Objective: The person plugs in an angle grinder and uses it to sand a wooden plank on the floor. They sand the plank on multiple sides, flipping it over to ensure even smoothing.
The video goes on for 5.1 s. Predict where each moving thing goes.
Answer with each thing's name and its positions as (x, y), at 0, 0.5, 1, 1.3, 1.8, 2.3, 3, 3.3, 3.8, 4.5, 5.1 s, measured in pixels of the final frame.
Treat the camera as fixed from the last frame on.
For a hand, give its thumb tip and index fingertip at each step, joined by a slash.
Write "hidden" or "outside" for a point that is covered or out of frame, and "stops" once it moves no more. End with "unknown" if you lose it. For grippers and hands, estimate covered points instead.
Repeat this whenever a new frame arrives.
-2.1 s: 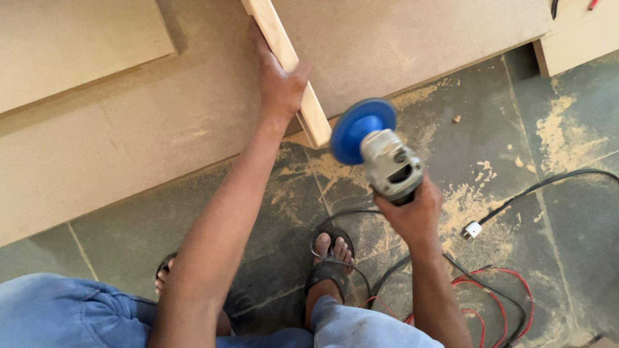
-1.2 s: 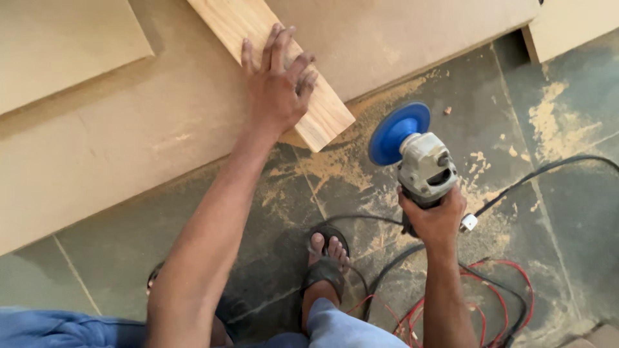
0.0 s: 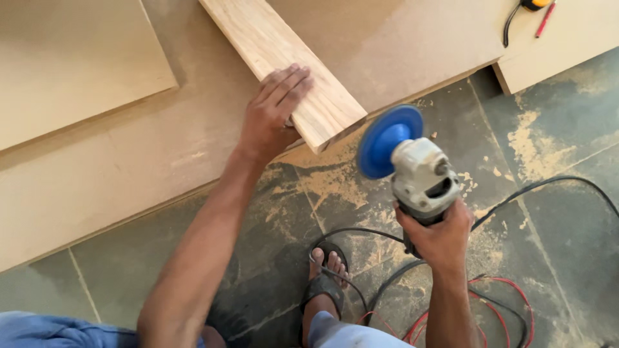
angle grinder with blue sanding disc: (420, 176) (397, 168) (511, 130) outside outside outside outside outside outside outside outside
wooden plank with dark-marked end: (273, 53) (271, 59) (263, 32) outside outside outside outside outside outside outside outside
left hand: (310, 118)/(311, 80) (313, 121)/(314, 83) (312, 65)/outside outside outside (197, 42)/outside outside outside outside outside outside
right hand: (396, 206)/(422, 185) (381, 201)/(408, 174) (483, 143)/(494, 128) (597, 81)/(606, 58) outside/(609, 35) outside (559, 58)/outside (418, 67)/outside (284, 69)/outside outside outside

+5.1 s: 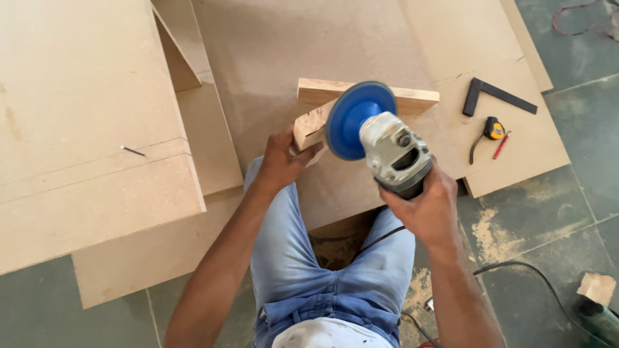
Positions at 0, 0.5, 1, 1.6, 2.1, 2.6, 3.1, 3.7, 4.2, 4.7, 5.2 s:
angle grinder with blue sanding disc: (390, 149) (383, 151) (424, 142) (422, 140) (371, 155) (418, 137) (381, 152) (409, 141) (405, 145) (400, 144) (380, 153)
right hand: (379, 182)/(404, 153) (375, 187)/(399, 154) (403, 176)/(429, 153) (404, 173)/(428, 149) (369, 192)/(393, 155) (402, 171)/(430, 146) (377, 187)/(401, 156) (398, 175)/(425, 145) (394, 180)/(419, 147) (389, 180)/(415, 147) (378, 191)/(402, 150)

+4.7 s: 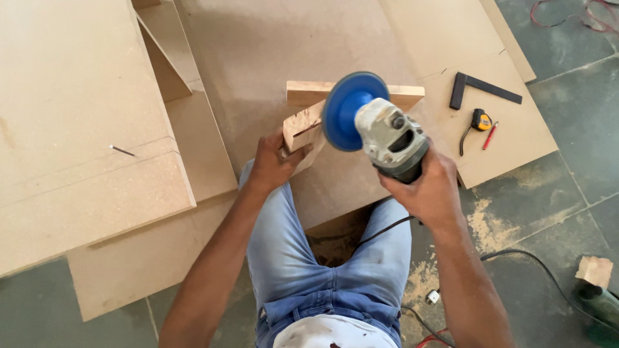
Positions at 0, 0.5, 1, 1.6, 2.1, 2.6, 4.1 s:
angle grinder with blue sanding disc: (387, 135) (368, 145) (419, 131) (420, 130) (421, 133) (367, 150) (452, 132)
right hand: (378, 171)/(402, 137) (368, 182)/(388, 141) (402, 164)/(426, 137) (405, 166)/(429, 137) (404, 166)/(429, 136) (371, 185)/(392, 135) (427, 157)/(443, 141)

